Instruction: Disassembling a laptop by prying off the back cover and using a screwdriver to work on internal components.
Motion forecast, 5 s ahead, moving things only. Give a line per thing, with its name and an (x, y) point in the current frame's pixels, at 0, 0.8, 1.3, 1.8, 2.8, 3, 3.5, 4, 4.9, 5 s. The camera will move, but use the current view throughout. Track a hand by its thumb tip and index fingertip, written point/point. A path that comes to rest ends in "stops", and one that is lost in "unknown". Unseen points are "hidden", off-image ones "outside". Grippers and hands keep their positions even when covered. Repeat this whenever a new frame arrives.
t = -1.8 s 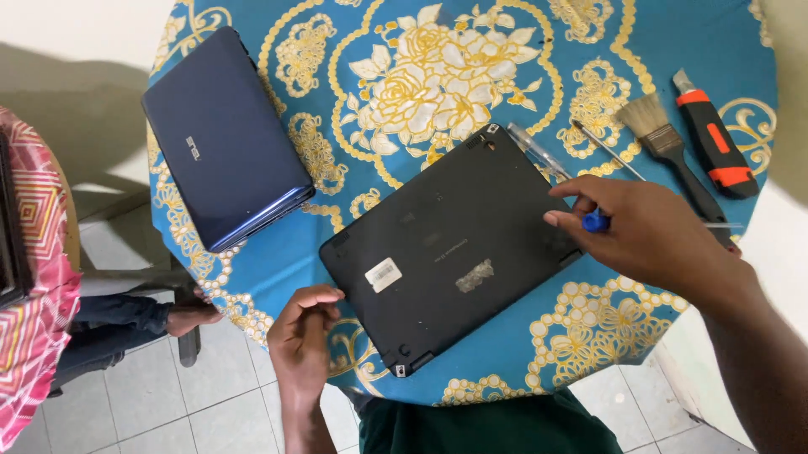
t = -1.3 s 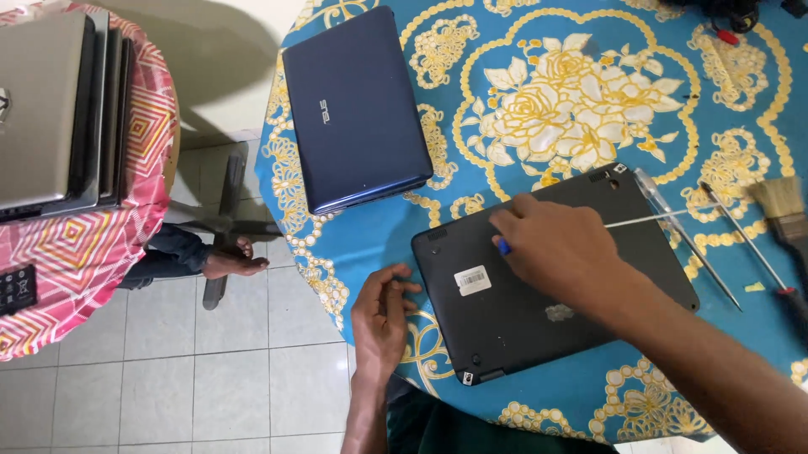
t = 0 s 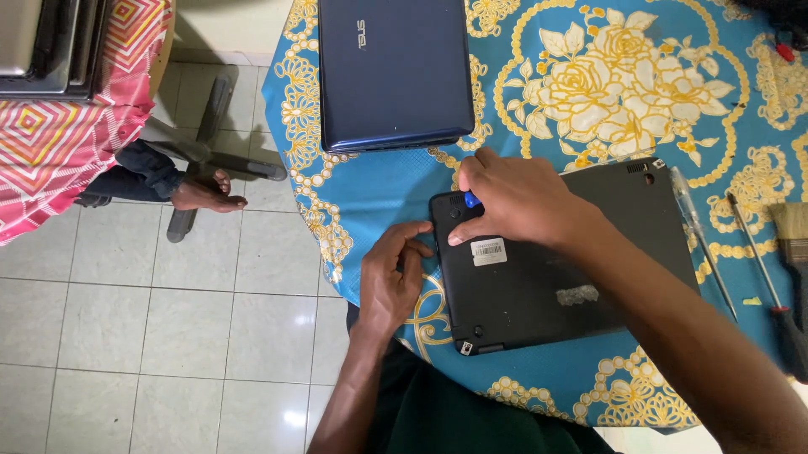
long screwdriver with black handle and blue cap: (511, 188) (514, 327) (493, 315) (596, 268) (533, 189) (524, 191) (502, 178) (483, 183) (458, 159) (452, 167)
left hand: (406, 249)/(427, 225) (421, 319)/(441, 307) (417, 319)/(433, 307) (419, 284)/(424, 273) (405, 223)/(422, 209) (405, 223)/(422, 209) (402, 216)/(419, 208) (395, 211)/(409, 197) (435, 214)/(442, 176) (436, 197)/(429, 210)
right hand: (458, 239)/(471, 187) (440, 342)/(438, 333) (419, 362)/(427, 351) (513, 303)/(512, 277) (526, 162)/(540, 190) (510, 161)/(533, 192) (464, 178)/(517, 160) (525, 175)/(441, 163) (437, 113)/(449, 171) (423, 116)/(428, 175)

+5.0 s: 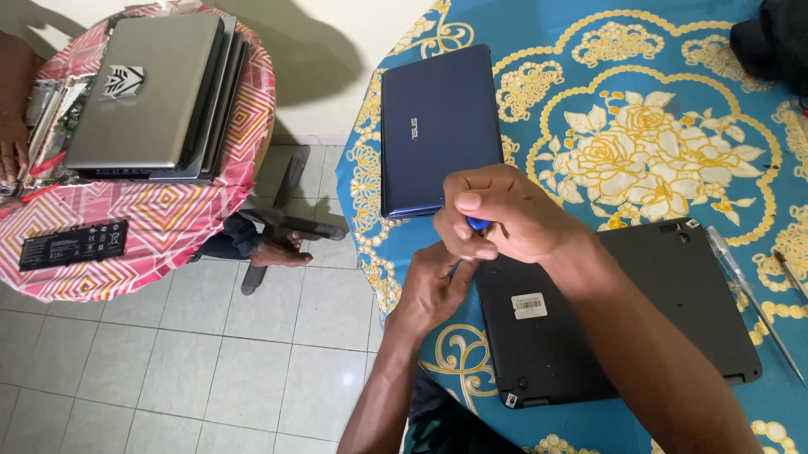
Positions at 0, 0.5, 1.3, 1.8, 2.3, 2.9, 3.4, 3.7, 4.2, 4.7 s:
long screwdriver with black handle and blue cap: (478, 230) (494, 225) (507, 217) (518, 236) (501, 212) (549, 208) (521, 221) (496, 232) (493, 236) (494, 224)
left hand: (474, 253)/(468, 264) (477, 239)/(476, 263) (482, 256)/(496, 252) (484, 259)/(493, 261) (489, 254)/(492, 245) (496, 260)/(501, 243) (505, 260)/(514, 234) (494, 253)/(507, 242) (509, 242)/(501, 242) (506, 242)/(484, 228)
right hand: (456, 196)/(461, 236) (488, 176)/(513, 221) (502, 179)/(516, 232) (510, 209)/(483, 222) (481, 222)/(484, 179) (504, 213)/(535, 143) (517, 218)/(503, 153) (500, 231)/(453, 165) (492, 233)/(474, 204) (483, 234)/(494, 194)

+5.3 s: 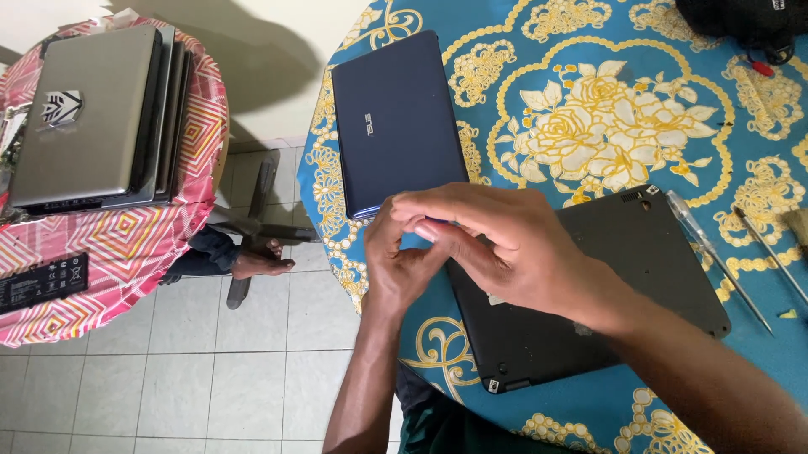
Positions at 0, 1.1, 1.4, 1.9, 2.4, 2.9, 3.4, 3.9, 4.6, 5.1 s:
long screwdriver with black handle and blue cap: (427, 227) (427, 216) (427, 212) (397, 238) (430, 318) (440, 350) (434, 357) (412, 321) (425, 258) (403, 238)
black laptop back cover: (583, 288) (583, 288) (583, 288) (583, 288) (583, 288) (576, 281) (585, 284) (591, 279) (623, 192) (557, 150)
left hand: (450, 226)/(436, 226) (448, 231)/(435, 221) (443, 239)/(442, 204) (432, 241)/(404, 227) (440, 324)/(436, 318) (461, 351)/(464, 342) (459, 359)/(461, 349) (447, 321)/(424, 311) (450, 251)/(432, 248) (430, 225)/(417, 226)
right hand: (423, 233)/(405, 206) (408, 229)/(405, 166) (425, 226)/(394, 169) (455, 267)/(431, 162) (522, 384)/(497, 340) (522, 380)/(471, 354) (518, 392)/(475, 379) (514, 388)/(476, 380) (503, 230)/(484, 222) (537, 146)/(526, 120)

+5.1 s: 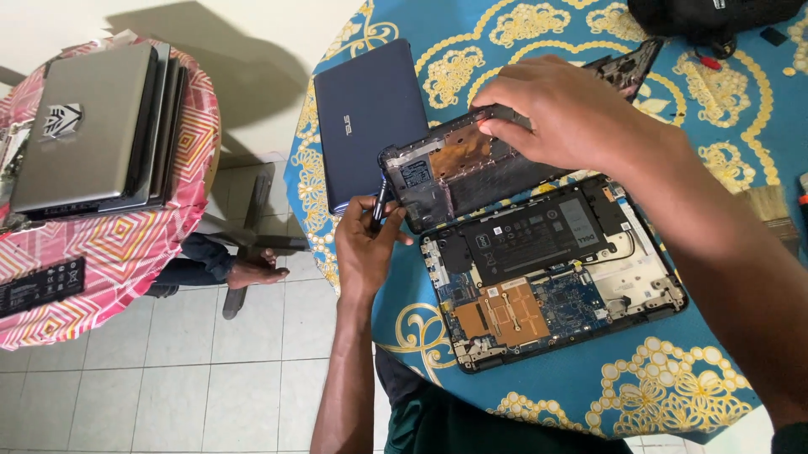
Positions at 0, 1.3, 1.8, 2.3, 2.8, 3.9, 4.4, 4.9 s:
long screwdriver with black handle and blue cap: (376, 223) (363, 281) (444, 297) (630, 234) (621, 290) (616, 324) (618, 311) (579, 292)
black laptop back cover: (520, 141) (480, 131) stops
left hand: (401, 211)/(389, 212) (385, 271)/(377, 269) (463, 294)/(466, 293) (445, 269)/(439, 245) (451, 261)/(452, 253) (479, 299)/(477, 285) (433, 287)/(403, 230) (420, 286)/(410, 264)
right hand: (490, 131)/(480, 109) (470, 148)/(462, 104) (504, 287)/(480, 241) (777, 199)/(739, 209) (749, 287)/(721, 288) (708, 323)/(684, 316) (710, 307)/(687, 303) (659, 283)/(646, 274)

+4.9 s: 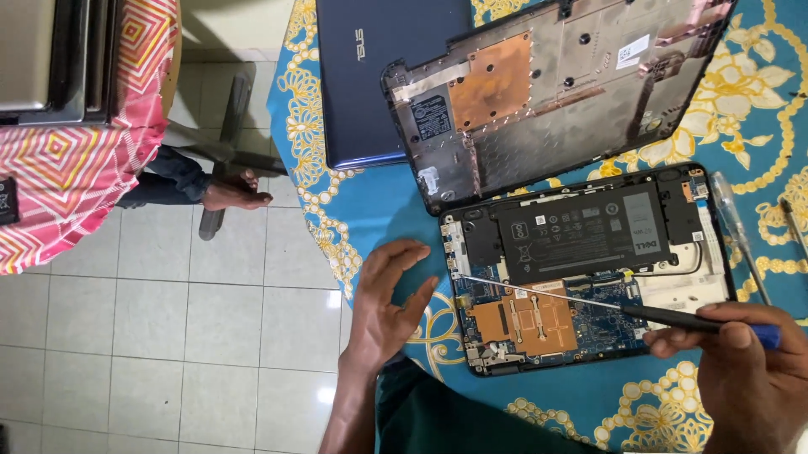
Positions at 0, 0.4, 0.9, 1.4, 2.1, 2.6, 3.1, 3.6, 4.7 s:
long screwdriver with black handle and blue cap: (621, 309) (605, 305) (593, 304) (449, 312) (427, 359) hidden hidden hidden outside
left hand: (436, 282)/(427, 254) (440, 286)/(433, 261) (447, 288)/(446, 274) (461, 317)/(452, 278) (447, 334)/(442, 302) (450, 345)/(459, 293) (470, 355)/(487, 302) (459, 357)/(484, 301) outside/(749, 433)
right hand: (732, 328)/(710, 306) (704, 318)/(690, 303) (678, 320)/(677, 299) (411, 294)/(495, 316) (405, 370)/(457, 334) (443, 367)/(478, 334) (489, 369)/(483, 344) (453, 369)/(454, 358) outside

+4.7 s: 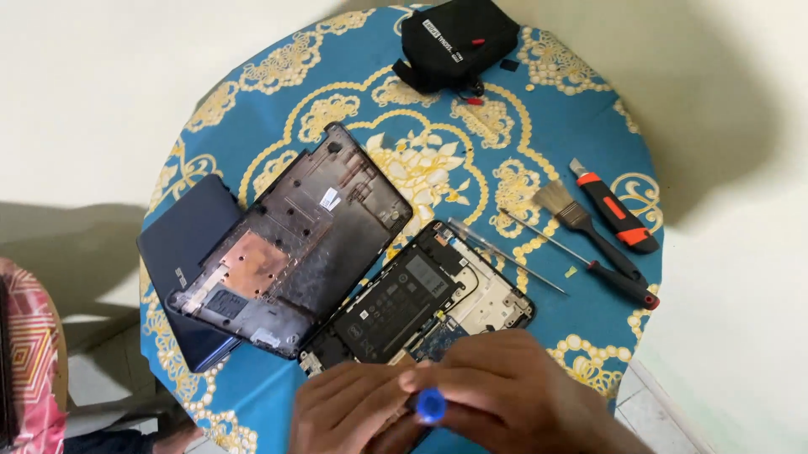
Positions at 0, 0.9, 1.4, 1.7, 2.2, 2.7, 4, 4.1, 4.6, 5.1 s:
long screwdriver with black handle and blue cap: (423, 406) (658, 313) (641, 330) (579, 328) (549, 338) (540, 336) (571, 350) (568, 350) (593, 350) (592, 353)
left hand: (438, 412)/(423, 384) (482, 186)/(479, 186) (475, 271)/(477, 269) (435, 343)/(434, 333) (396, 366)/(397, 358) (387, 362)/(386, 353) (336, 400)/(320, 377) (334, 399)/(320, 377) (333, 397)/(319, 375) (346, 419)/(324, 376)
right hand: (423, 409)/(405, 375) (735, 319)/(727, 310) (714, 328)/(695, 335) (644, 318)/(636, 310) (616, 322)/(607, 314) (595, 319)/(585, 310) (629, 342)/(611, 329) (623, 340)/(610, 330) (656, 336)/(635, 326) (654, 335)/(634, 327)

